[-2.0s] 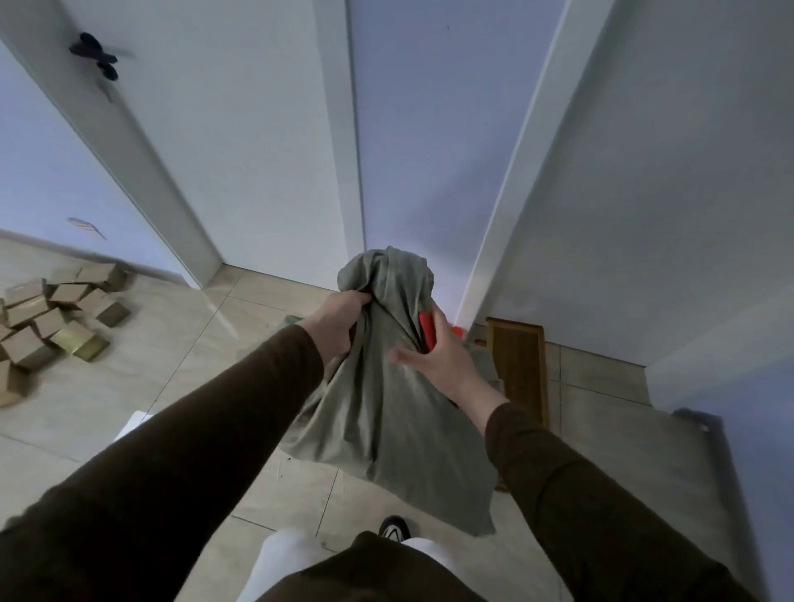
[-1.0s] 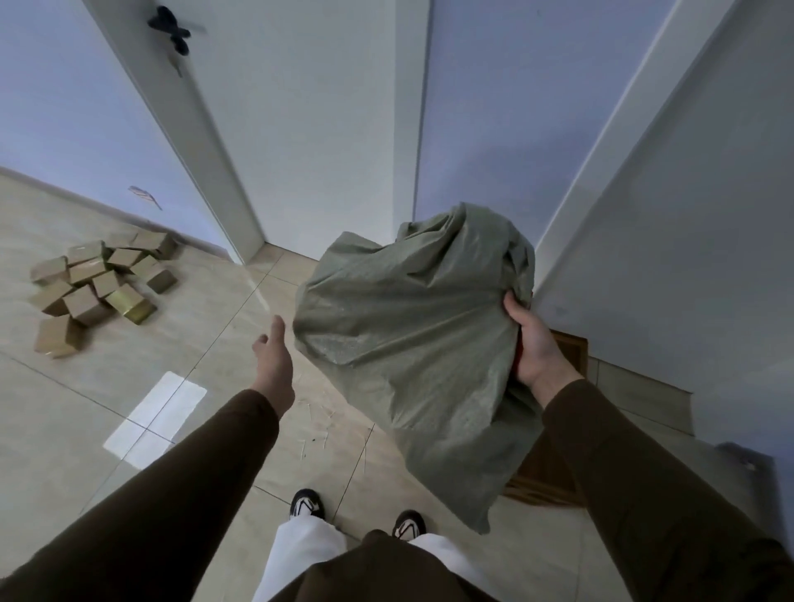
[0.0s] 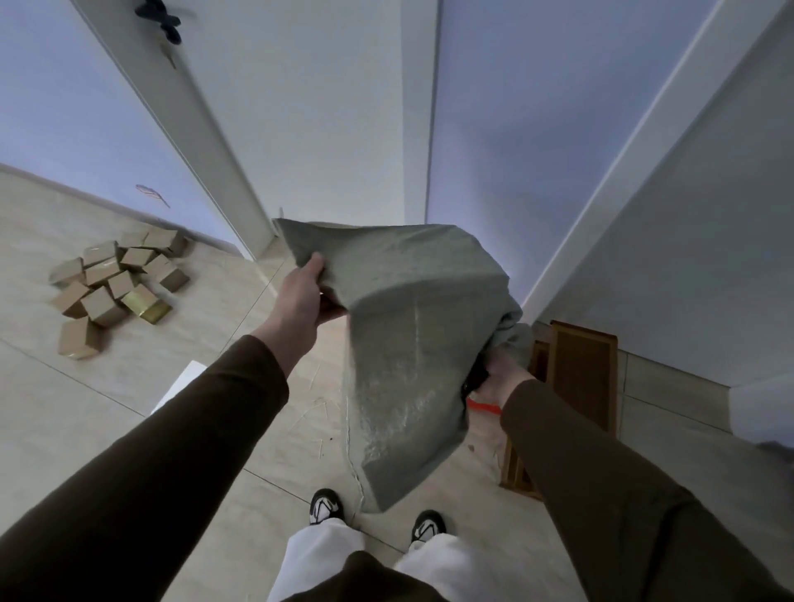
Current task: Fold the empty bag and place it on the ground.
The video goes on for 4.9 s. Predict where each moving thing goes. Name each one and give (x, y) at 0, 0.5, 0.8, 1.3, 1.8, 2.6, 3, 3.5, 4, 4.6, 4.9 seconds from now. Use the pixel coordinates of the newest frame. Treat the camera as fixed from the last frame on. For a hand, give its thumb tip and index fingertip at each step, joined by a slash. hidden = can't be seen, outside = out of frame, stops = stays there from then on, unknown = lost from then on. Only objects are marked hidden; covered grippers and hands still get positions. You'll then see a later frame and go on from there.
gray-green woven bag: (409, 335) (423, 325) (416, 344) (412, 348) (433, 362) (435, 351) (442, 352) (454, 333) (462, 323) (471, 309) (475, 301)
red utility knife: (506, 367) (490, 364) (435, 281) (442, 262) (460, 284) (491, 305) (516, 312) (537, 295) (546, 282) (564, 238) (562, 208)
left hand: (319, 255)/(336, 263) (399, 273)/(402, 275) (402, 296)/(414, 290) (350, 358)/(345, 320) (399, 331)/(409, 333) (406, 424)/(383, 382) (390, 384)/(391, 381) (407, 297)/(417, 304) (417, 281)/(434, 280) (420, 250)/(441, 247) (423, 231)/(447, 227)
right hand: (481, 345)/(462, 354) (492, 339)/(483, 332) (401, 286)/(414, 270) (424, 266)/(420, 276) (428, 304)/(440, 286) (468, 318)/(474, 316) (488, 320)/(495, 319) (512, 301)/(520, 294) (515, 287)/(524, 271) (526, 244)/(539, 230) (525, 217)/(534, 203)

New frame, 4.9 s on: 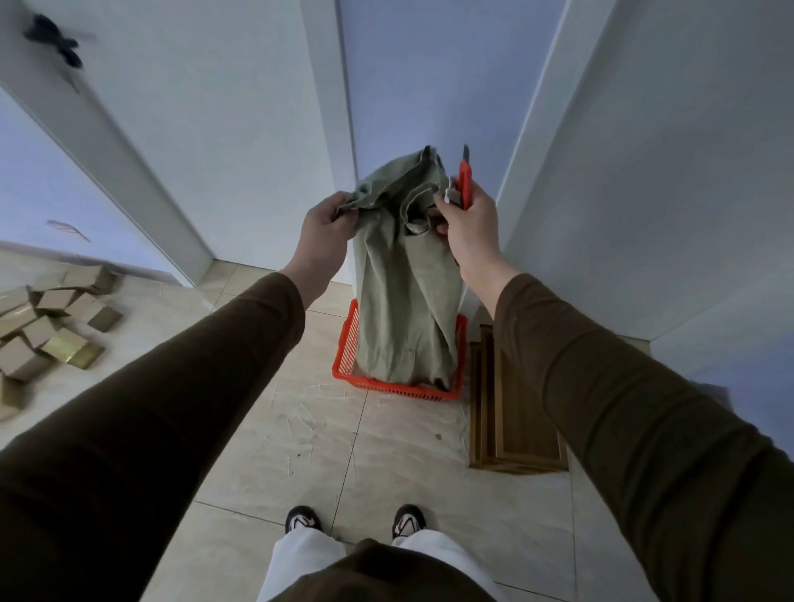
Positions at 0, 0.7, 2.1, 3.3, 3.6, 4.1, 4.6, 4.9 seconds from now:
gray-green woven bag: (404, 279) (400, 229) (405, 332) (402, 353) (413, 354) (423, 370) (411, 367) (407, 357)
red utility knife: (465, 186) (489, 54) (455, 164) (451, 228) (456, 226) (451, 242) (436, 278) (440, 249)
left hand: (349, 221)/(369, 214) (358, 98)/(359, 73) (414, 115)/(413, 126) (415, 185)/(404, 216) (418, 197)/(389, 186) (423, 280)/(397, 248) (404, 228)/(383, 242) (389, 220)/(414, 248)
right hand: (437, 198)/(441, 184) (441, 64)/(449, 56) (394, 163)/(404, 137) (403, 234)/(409, 204) (405, 225)/(411, 217) (419, 223)/(424, 245) (403, 235)/(402, 251) (420, 216)/(407, 230)

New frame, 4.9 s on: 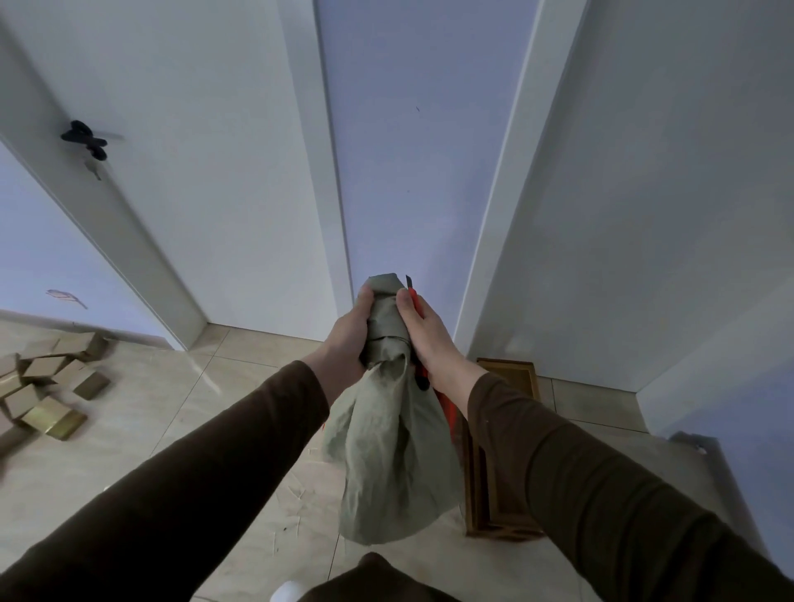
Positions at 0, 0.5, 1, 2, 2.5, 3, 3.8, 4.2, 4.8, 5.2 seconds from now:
gray-green woven bag: (391, 410) (388, 395) (405, 396) (384, 369) (380, 366) (384, 349) (382, 342) (387, 345) (376, 356) (373, 359)
red utility knife: (417, 310) (415, 311) (419, 331) (421, 352) (407, 345) (419, 348) (418, 328) (423, 354) (414, 362) (404, 360)
left hand: (372, 287)/(395, 310) (369, 295)/(364, 312) (403, 321)/(379, 320) (375, 311)/(373, 317) (402, 314)/(368, 317) (378, 314)/(401, 330) (391, 322)/(362, 322) (391, 325)/(374, 318) (362, 320)/(359, 331) (385, 318)/(379, 338)
right hand: (398, 284)/(388, 295) (397, 293)/(391, 296) (405, 306)/(397, 296) (418, 311)/(395, 315) (396, 312)/(387, 304) (412, 310)/(397, 315) (408, 307)/(400, 304) (412, 310)/(406, 306) (408, 318)/(387, 328) (390, 319)/(384, 311)

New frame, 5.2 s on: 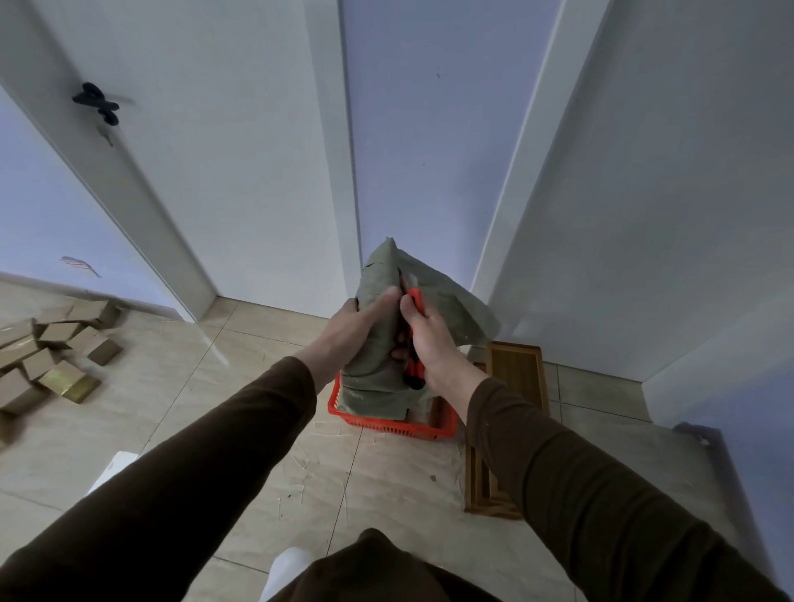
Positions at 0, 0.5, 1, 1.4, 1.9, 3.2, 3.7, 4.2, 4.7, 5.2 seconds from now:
gray-green woven bag: (385, 330) (386, 322) (386, 318) (388, 310) (388, 307) (386, 302) (369, 312) (404, 410) outside outside
red utility knife: (416, 333) (433, 340) (418, 339) (412, 304) (431, 328) (427, 306) (409, 331) (434, 449) outside outside
left hand: (398, 289)/(391, 310) (389, 298)/(392, 298) (365, 279)/(353, 284) (389, 288)/(360, 292) (391, 284)/(381, 286) (390, 292)/(373, 280) (354, 280)/(388, 305) (409, 371)/(431, 402) outside outside
right hand: (403, 291)/(397, 284) (420, 290)/(411, 293) (414, 288)/(397, 293) (402, 279)/(412, 258) (421, 283)/(416, 289) (422, 269)/(423, 268) (399, 282)/(382, 302) (414, 386)/(425, 387) outside outside

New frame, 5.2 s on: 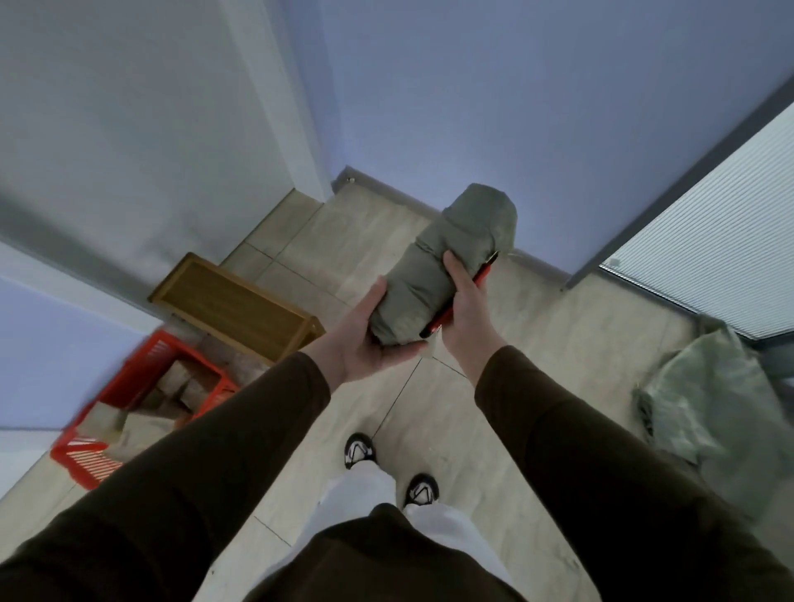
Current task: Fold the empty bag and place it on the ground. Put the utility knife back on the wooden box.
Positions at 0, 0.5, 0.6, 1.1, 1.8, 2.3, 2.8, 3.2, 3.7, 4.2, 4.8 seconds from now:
gray-green woven bag: (440, 264) (445, 219) (450, 213) (463, 193) (480, 196) (481, 237) (481, 250) stops
red utility knife: (462, 295) (457, 260) (467, 252) (513, 238) (514, 217) (504, 258) (498, 270) (500, 273) (512, 243) (526, 178) (493, 192)
left hand: (388, 278)/(406, 313) (409, 219)/(408, 223) (417, 216)/(416, 216) (428, 189)/(429, 189) (455, 183)/(456, 186) (466, 220)/(454, 223) (463, 240)/(457, 232) (463, 243)/(453, 232) (464, 226)/(455, 225) (468, 174)/(462, 180) (439, 194)/(440, 195)
right hand: (440, 254)/(460, 246) (455, 214)/(462, 222) (464, 208)/(468, 221) (491, 210)/(491, 232) (508, 197)/(507, 207) (501, 242)/(501, 249) (498, 255)/(499, 259) (495, 258)/(499, 264) (505, 240)/(508, 241) (523, 173)/(520, 174) (488, 178)/(486, 177)

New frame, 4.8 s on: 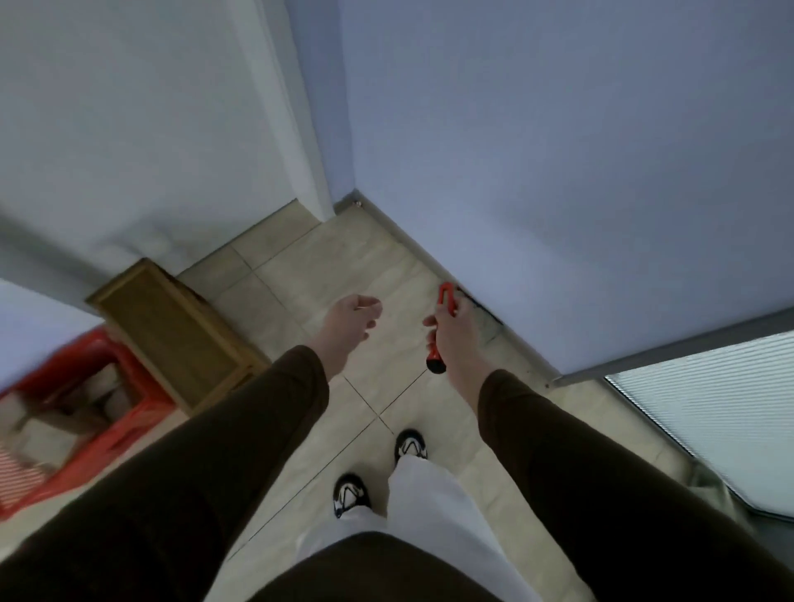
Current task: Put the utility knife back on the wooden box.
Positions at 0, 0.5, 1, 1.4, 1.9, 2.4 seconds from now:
red utility knife: (442, 323) (294, 402) (88, 486) (28, 476) (89, 389) (164, 376)
left hand: (376, 308)/(379, 308) (228, 429)/(230, 427) (8, 540)/(9, 539) outside (65, 419)/(70, 418) (143, 393)/(138, 393)
right hand: (440, 305)/(440, 301) (282, 376)/(282, 385) (67, 453)/(68, 471) (28, 439)/(22, 452) (107, 365)/(106, 371) (182, 363)/(181, 367)

